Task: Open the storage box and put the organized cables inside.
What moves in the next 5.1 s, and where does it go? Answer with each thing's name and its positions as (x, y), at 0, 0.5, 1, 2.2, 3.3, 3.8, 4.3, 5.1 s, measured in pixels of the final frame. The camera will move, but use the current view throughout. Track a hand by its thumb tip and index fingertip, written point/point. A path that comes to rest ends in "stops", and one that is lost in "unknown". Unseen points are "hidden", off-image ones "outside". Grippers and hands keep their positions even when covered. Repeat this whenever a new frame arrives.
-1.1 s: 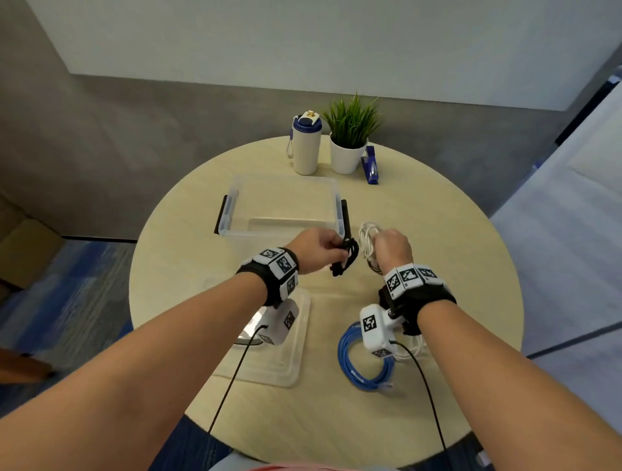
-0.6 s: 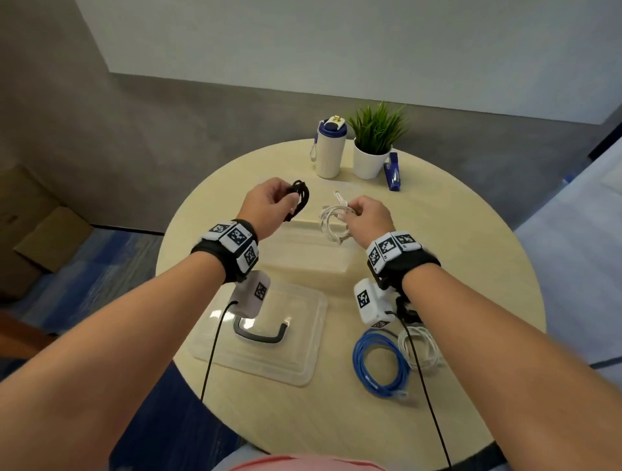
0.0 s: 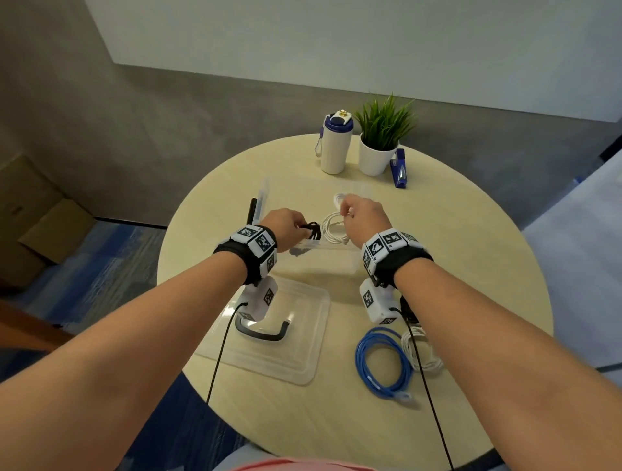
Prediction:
clear plastic storage box: (314, 225) (314, 225) (314, 225) (314, 225) (314, 225) (314, 225) (321, 230) (352, 243)
small black coiled cable: (311, 231) (320, 277) stops
white coiled cable: (334, 227) (339, 245) (343, 263) stops
blue coiled cable: (383, 363) (383, 363) (383, 363) (379, 341) (305, 242) (298, 229) (318, 240) (318, 240)
thick white and black cable bunch: (420, 345) (420, 345) (420, 345) (424, 338) (339, 227) (357, 254) stops
thin black and white cable bunch: hidden hidden hidden (417, 272) hidden hidden (405, 260) (414, 259)
left hand: (307, 229)/(303, 232) (316, 234)/(306, 247) (354, 242)/(350, 239) (383, 322)/(380, 309) (308, 226)/(294, 214) (292, 229)/(287, 232) (344, 254)/(326, 243) (365, 263)/(358, 263)
right hand: (356, 217)/(341, 218) (337, 226)/(340, 241) (389, 213)/(385, 223) (414, 331)/(415, 319) (351, 227)/(353, 220) (388, 213)/(383, 213) (401, 289)/(402, 286) (399, 282)/(397, 273)

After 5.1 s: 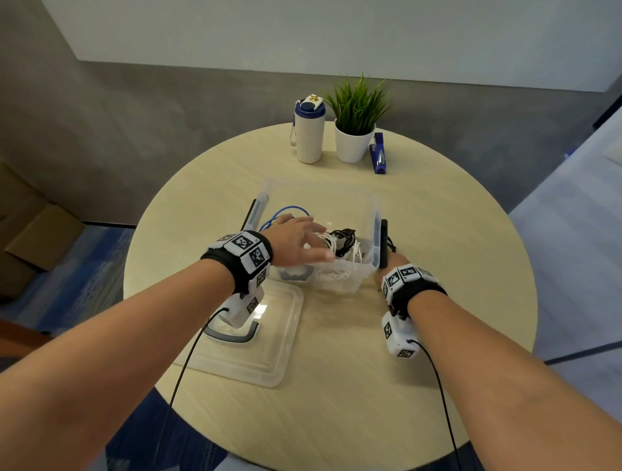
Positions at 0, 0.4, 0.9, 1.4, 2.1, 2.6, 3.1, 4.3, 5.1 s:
clear plastic storage box: (319, 233) (323, 237) (323, 236) (311, 239) stops
clear lid with dark handle: (236, 330) (236, 330) (236, 330) (236, 330) (236, 330) (236, 330) (228, 334) (319, 215) (312, 218)
thin black and white cable bunch: (391, 247) (390, 254) (407, 191) (324, 224) (333, 236) (340, 246) (340, 246) hidden hidden
left hand: (331, 253)/(328, 254) (273, 218)/(278, 217) (273, 217)/(281, 209) (283, 222)/(279, 216) (220, 263)/(215, 262) (210, 293)/(198, 293) (192, 256)/(184, 289) (255, 203)/(263, 194) (260, 198)/(253, 215)
right hand: (376, 272)/(374, 262) (398, 262)/(392, 261) (424, 200)/(415, 194) (342, 221)/(329, 218) (305, 248)/(318, 261) (294, 311)/(299, 314) (289, 308)/(296, 308) (384, 199)/(389, 216) (376, 213)/(381, 221)

